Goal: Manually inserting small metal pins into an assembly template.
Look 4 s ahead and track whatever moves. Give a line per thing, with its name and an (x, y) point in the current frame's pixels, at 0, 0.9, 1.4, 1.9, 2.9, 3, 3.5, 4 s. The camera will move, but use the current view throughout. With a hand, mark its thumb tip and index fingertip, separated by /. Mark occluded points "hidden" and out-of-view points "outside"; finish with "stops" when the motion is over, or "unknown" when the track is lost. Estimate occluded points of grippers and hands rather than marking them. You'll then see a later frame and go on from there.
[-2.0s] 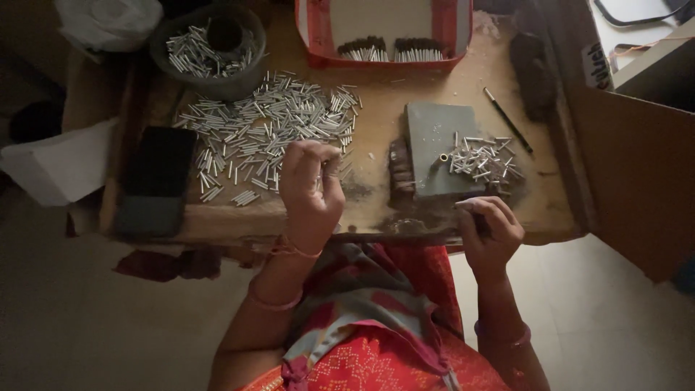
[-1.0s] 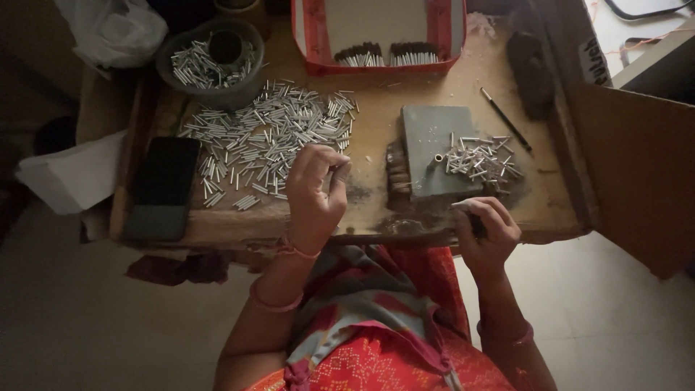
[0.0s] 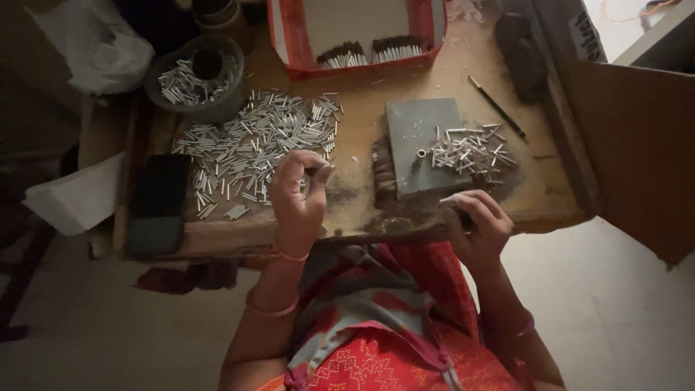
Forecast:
small silver metal tube: hidden (424, 214) (429, 228) (431, 223) (418, 219) stops
left hand: (331, 165)/(322, 166) (421, 223)/(422, 213) (427, 232)/(427, 221) (423, 226)/(417, 221) (416, 223)/(408, 221) stops
right hand: (447, 204)/(449, 200) (438, 216)/(433, 217) (437, 232)/(429, 224) (450, 228)/(446, 222) (431, 225)/(435, 217) (429, 225)/(430, 216) (434, 219)/(431, 209) (431, 220)/(434, 214)

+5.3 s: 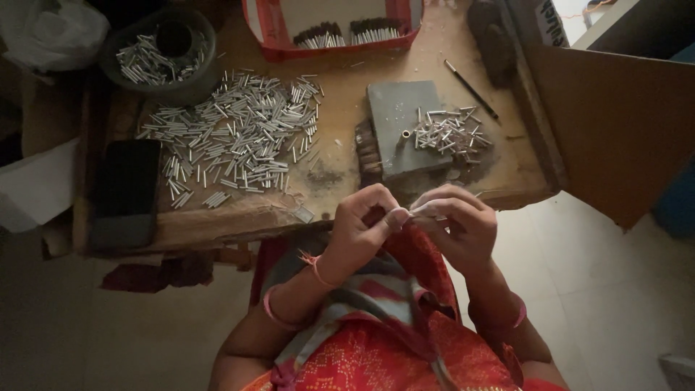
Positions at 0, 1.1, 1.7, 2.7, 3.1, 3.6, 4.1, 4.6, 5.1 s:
small silver metal tube: (409, 214) (394, 190) hidden hidden hidden hidden hidden hidden hidden
left hand: (404, 212)/(396, 216) (389, 189)/(385, 200) (384, 190)/(372, 155) (363, 172)/(363, 161) (384, 205)/(391, 179) (384, 195)/(381, 195) (329, 164)/(326, 157) (325, 164)/(324, 157) (388, 191)/(390, 185)
right hand: (414, 216)/(419, 211) (399, 196)/(403, 190) (427, 151)/(427, 148) (377, 170)/(377, 162) (398, 190)/(392, 187) (390, 200)/(397, 186) (388, 197)/(391, 191) (387, 195)/(392, 190) (411, 185)/(404, 187)

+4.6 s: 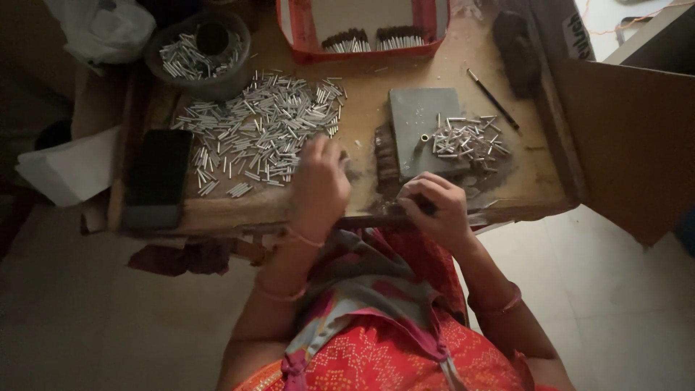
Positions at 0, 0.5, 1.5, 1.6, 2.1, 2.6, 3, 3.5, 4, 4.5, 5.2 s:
small silver metal tube: hidden (412, 188) (415, 206) (419, 210) (416, 208) (415, 205) (420, 209) (425, 212) (425, 214) (426, 213) hidden
left hand: (342, 166)/(342, 159) (403, 193)/(405, 187) (410, 212)/(403, 207) (413, 215)/(404, 211) (412, 214)/(403, 209) (409, 210)/(402, 205) (412, 209)/(408, 209) (417, 212)/(411, 210) (421, 212)/(411, 217) (421, 214)/(410, 221) (417, 209)/(408, 211)
right hand: (402, 198)/(406, 193) (425, 188)/(419, 190) (438, 211)/(436, 205) (437, 212)/(435, 206) (429, 212)/(429, 207) (428, 212)/(427, 200) (426, 215)/(428, 196) (436, 212)/(439, 206) (431, 217)/(436, 213) (433, 215)/(436, 211) (428, 199)/(428, 198)

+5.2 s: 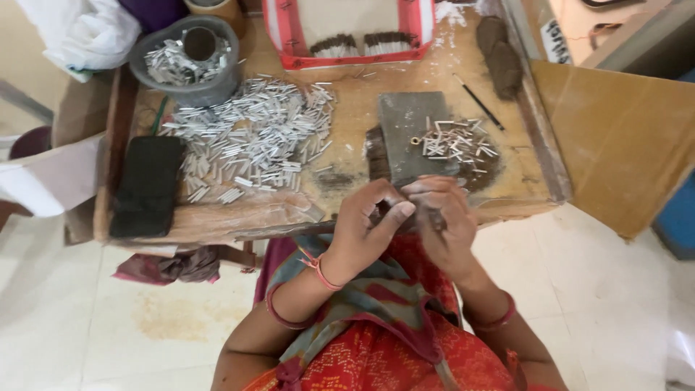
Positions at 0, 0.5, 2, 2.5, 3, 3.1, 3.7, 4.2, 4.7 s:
left hand: (405, 207)/(397, 210) (320, 276)/(280, 248) unknown
right hand: (416, 198)/(415, 196) (470, 130)/(469, 125) outside/(634, 384) (507, 323)/(473, 301) (340, 246)/(332, 246) (347, 233)/(339, 233) (377, 201)/(376, 192) (381, 187)/(379, 175) (373, 181)/(372, 176)

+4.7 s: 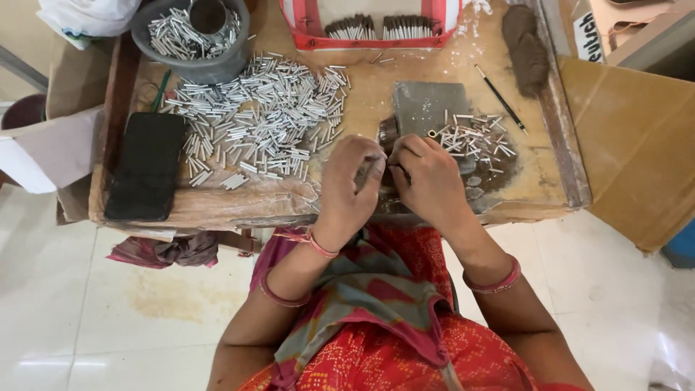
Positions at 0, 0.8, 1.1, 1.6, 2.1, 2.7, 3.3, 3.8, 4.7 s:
tuft of brown bristles: hidden hidden hidden (405, 207) (409, 211) (406, 202) (392, 195) (433, 205) hidden
left hand: (379, 162)/(379, 152) (384, 172)/(383, 161) (378, 170)/(379, 147) (383, 192)/(402, 170) (399, 206)/(406, 199) (388, 203)/(395, 193) (386, 196)/(385, 197) (337, 170)/(341, 156) (411, 212)/(420, 200)
right hand: (395, 169)/(395, 163) (413, 191)/(414, 189) (400, 218)/(402, 206) (407, 211)/(411, 204) (411, 228)/(409, 221) (417, 198)/(418, 198) (395, 205)/(400, 187) (420, 200)/(420, 197) (434, 202)/(428, 201)

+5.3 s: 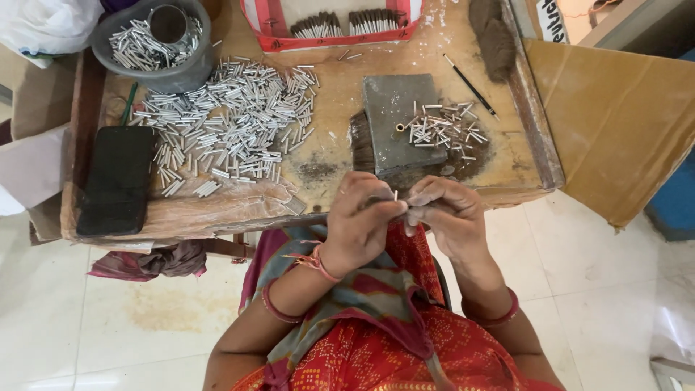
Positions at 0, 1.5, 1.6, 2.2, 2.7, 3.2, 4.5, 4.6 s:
small silver metal tube: (396, 197) (405, 206) (403, 204) (405, 203) (407, 207) (412, 206) stops
left hand: (392, 209)/(399, 202) (398, 210)/(391, 206) (398, 209)/(391, 205) (400, 207)/(392, 202) (402, 206)/(396, 208) (404, 204)/(396, 211) stops

